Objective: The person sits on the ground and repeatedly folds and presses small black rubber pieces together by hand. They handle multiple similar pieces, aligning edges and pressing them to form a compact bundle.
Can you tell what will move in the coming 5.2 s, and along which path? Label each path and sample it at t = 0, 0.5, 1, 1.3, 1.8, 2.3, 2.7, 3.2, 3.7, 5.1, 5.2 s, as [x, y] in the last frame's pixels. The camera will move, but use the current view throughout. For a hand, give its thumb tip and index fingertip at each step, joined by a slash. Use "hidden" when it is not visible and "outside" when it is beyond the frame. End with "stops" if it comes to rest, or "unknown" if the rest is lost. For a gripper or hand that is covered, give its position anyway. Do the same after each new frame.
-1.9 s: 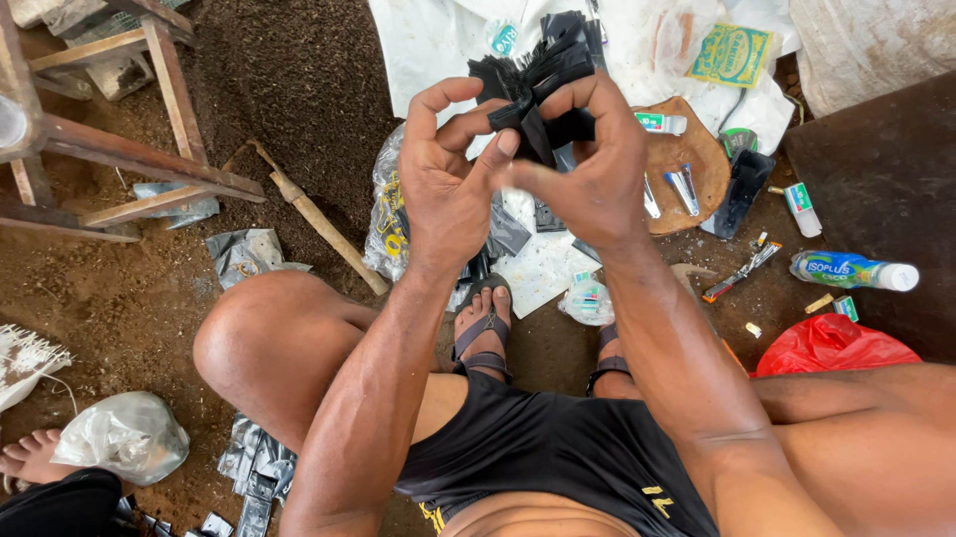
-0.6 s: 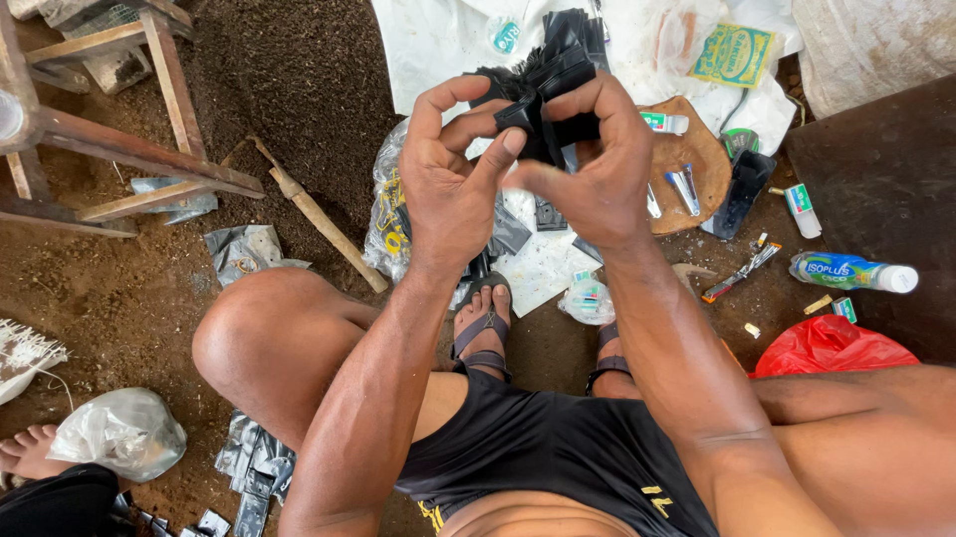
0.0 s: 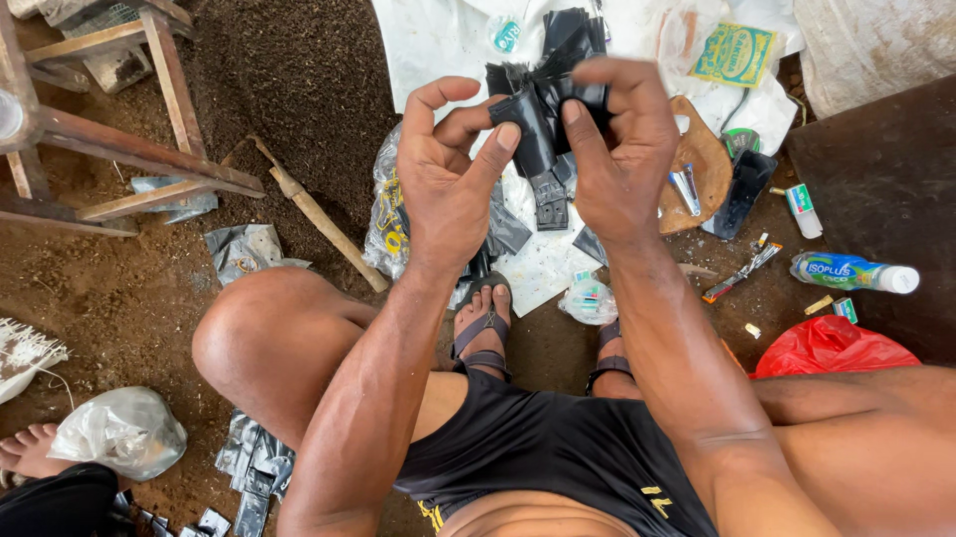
bundle of black rubber pieces: [544, 113] [538, 111] [542, 111] [546, 114] [536, 114] [539, 116] [541, 116] [534, 119] [536, 122] [525, 109] [529, 107]
left hand: [510, 133]/[473, 91] [517, 135]/[483, 88] [520, 138]/[485, 88] [511, 136]/[474, 89] [518, 138]/[480, 84] [516, 137]/[480, 95] [511, 137]/[476, 96] [490, 126]/[468, 90] [493, 123]/[476, 91] [517, 134]/[516, 131] [516, 134]/[517, 119]
right hand: [563, 101]/[567, 92] [566, 112]/[562, 119] [558, 115]/[564, 120] [567, 108]/[581, 93] [548, 121]/[555, 122] [543, 111]/[549, 117] [554, 108]/[564, 103] [518, 156]/[546, 114] [538, 129]/[564, 127] [513, 146]/[540, 122] [522, 123]/[539, 121]

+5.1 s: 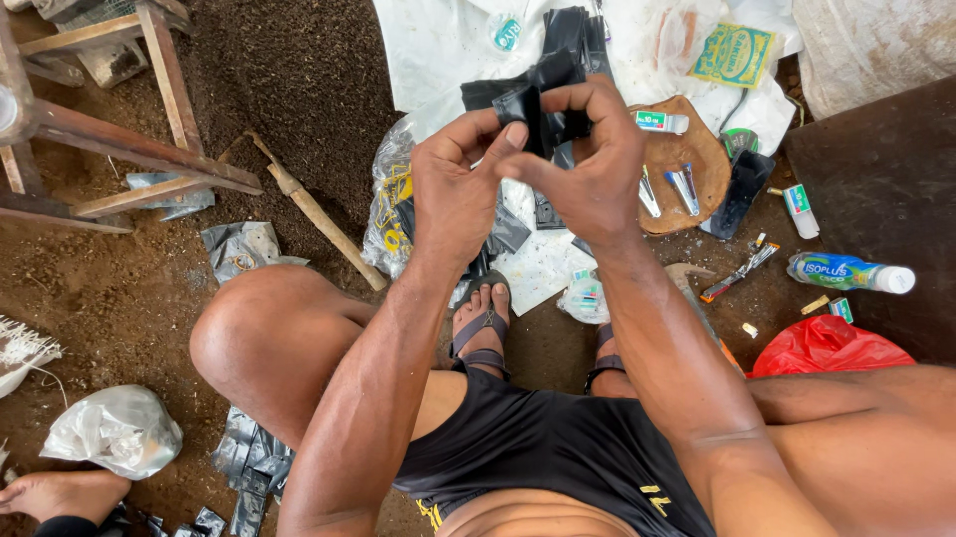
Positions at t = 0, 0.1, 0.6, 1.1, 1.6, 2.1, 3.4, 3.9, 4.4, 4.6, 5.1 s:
left hand: [519, 133]/[518, 130] [519, 133]/[519, 118] [513, 127]/[512, 112] [500, 126]/[500, 98] [506, 127]/[507, 95] [498, 129]/[491, 89] [515, 133]/[505, 112] [518, 136]/[512, 121] [521, 135]/[507, 123] stops
right hand: [516, 145]/[543, 121] [525, 122]/[542, 121] [542, 112]/[554, 128] [544, 118]/[552, 82] [535, 139]/[539, 118] [579, 112]/[556, 92] [527, 151]/[543, 115] [532, 140]/[552, 131] [533, 126]/[552, 126] stops

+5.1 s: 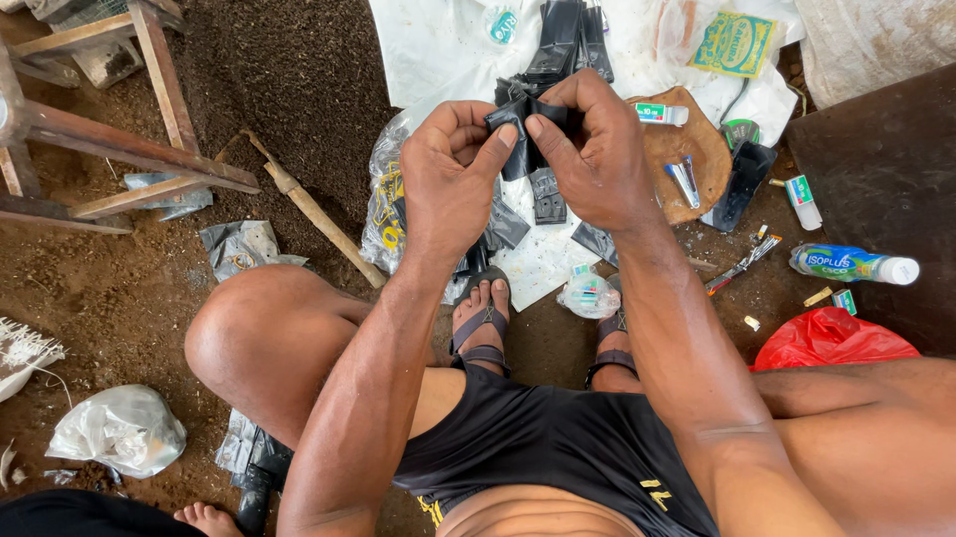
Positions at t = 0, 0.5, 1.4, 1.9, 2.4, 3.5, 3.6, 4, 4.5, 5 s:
left hand: [509, 132]/[499, 122] [508, 130]/[498, 119] [497, 121]/[496, 111] [504, 125]/[507, 107] [496, 124]/[496, 102] [513, 135]/[508, 110] [511, 135]/[506, 106] [536, 154]/[506, 113] [508, 132]/[488, 104] [500, 124]/[482, 95]
right hand: [529, 119]/[548, 117] [526, 126]/[545, 114] [527, 144]/[535, 129] [547, 148]/[557, 133] [525, 155]/[556, 125] [508, 176]/[557, 140] [502, 175]/[552, 143] [528, 129]/[538, 128] [534, 117]/[539, 127] [523, 142]/[544, 122]

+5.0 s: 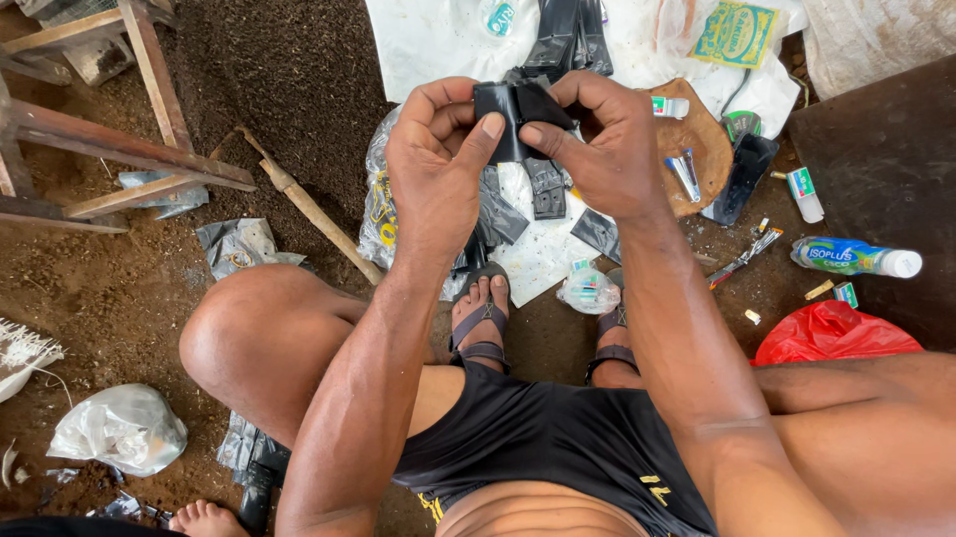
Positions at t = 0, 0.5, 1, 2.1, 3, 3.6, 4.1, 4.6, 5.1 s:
left hand: [494, 119]/[475, 89] [498, 121]/[496, 93] [502, 126]/[496, 95] [495, 118]/[490, 90] [494, 115]/[491, 99] [504, 127]/[496, 104] [500, 122]/[494, 102] [499, 122]/[495, 101] [490, 115]/[486, 97]
right hand: [518, 137]/[539, 116] [552, 99]/[544, 70] [521, 127]/[536, 125] [527, 107]/[539, 118] [511, 126]/[530, 109] [518, 102]/[533, 109] [526, 104]/[529, 105] [529, 107]/[531, 107] [513, 135]/[527, 117]

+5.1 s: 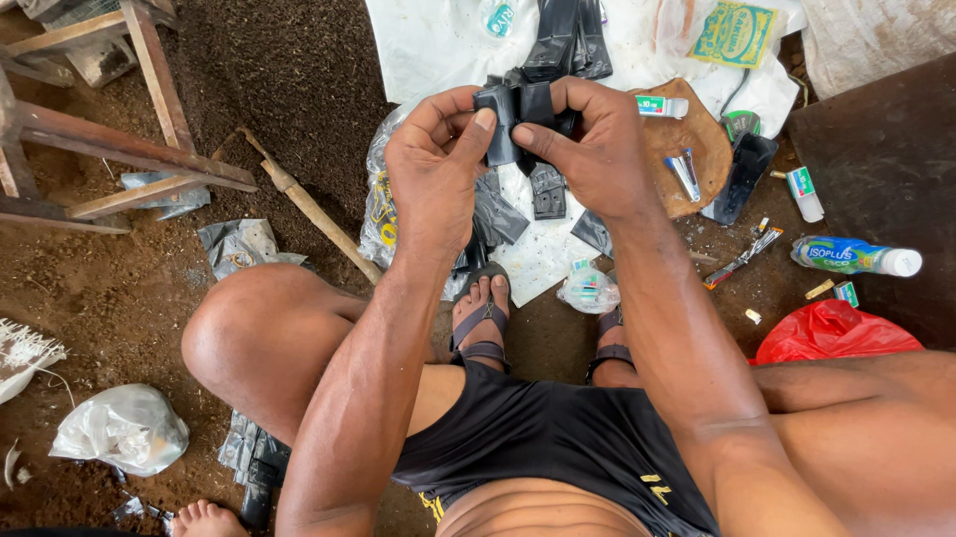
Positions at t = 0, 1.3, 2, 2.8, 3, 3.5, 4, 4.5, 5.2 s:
left hand: [489, 115]/[485, 97] [484, 116]/[475, 95] [494, 118]/[480, 92] [490, 120]/[466, 91] [489, 121]/[462, 93] [482, 115]/[455, 93] [488, 119]/[465, 95] [494, 119]/[473, 98] [495, 119]/[500, 113]
right hand: [512, 135]/[526, 117] [516, 122]/[525, 108] [508, 127]/[532, 117] [522, 108]/[544, 130] [522, 111]/[545, 132] [529, 110]/[524, 99] [524, 109]/[526, 114] [518, 104]/[525, 115] [511, 114]/[517, 113]

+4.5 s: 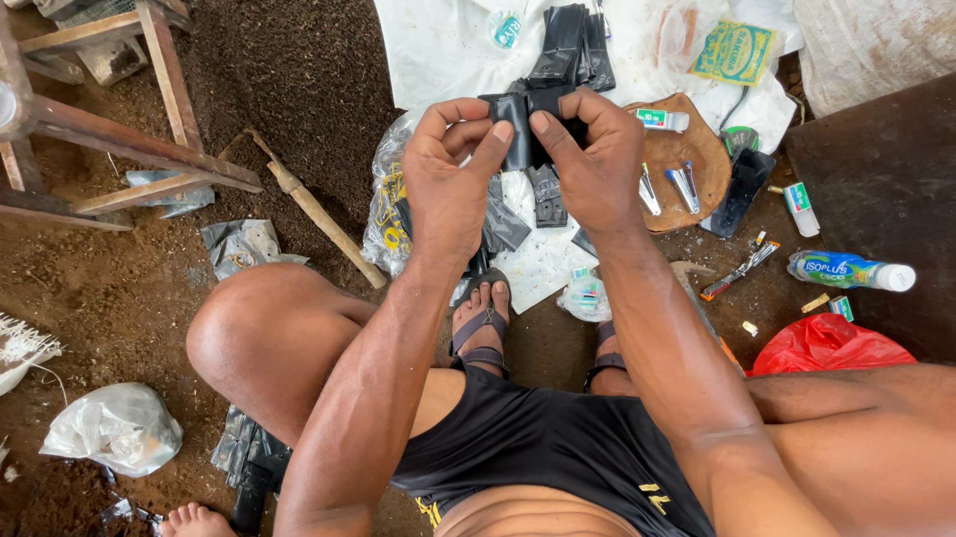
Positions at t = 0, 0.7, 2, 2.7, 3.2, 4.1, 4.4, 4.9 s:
bundle of black rubber pieces: [526, 122] [527, 114] [525, 119] [530, 128] [526, 129] [513, 144] [520, 136] [528, 141]
left hand: [509, 129]/[488, 107] [509, 129]/[513, 123] [494, 121]/[502, 120] [498, 122]/[500, 117] [484, 119]/[499, 106] [495, 120]/[493, 106] [500, 127]/[498, 110] [485, 118]/[487, 90]
right hand: [533, 115]/[539, 125] [525, 124]/[531, 124] [522, 130]/[539, 126] [530, 147]/[553, 138] [556, 123]/[533, 98] [520, 152]/[528, 146] [527, 148]/[543, 146] [556, 119]/[564, 140]

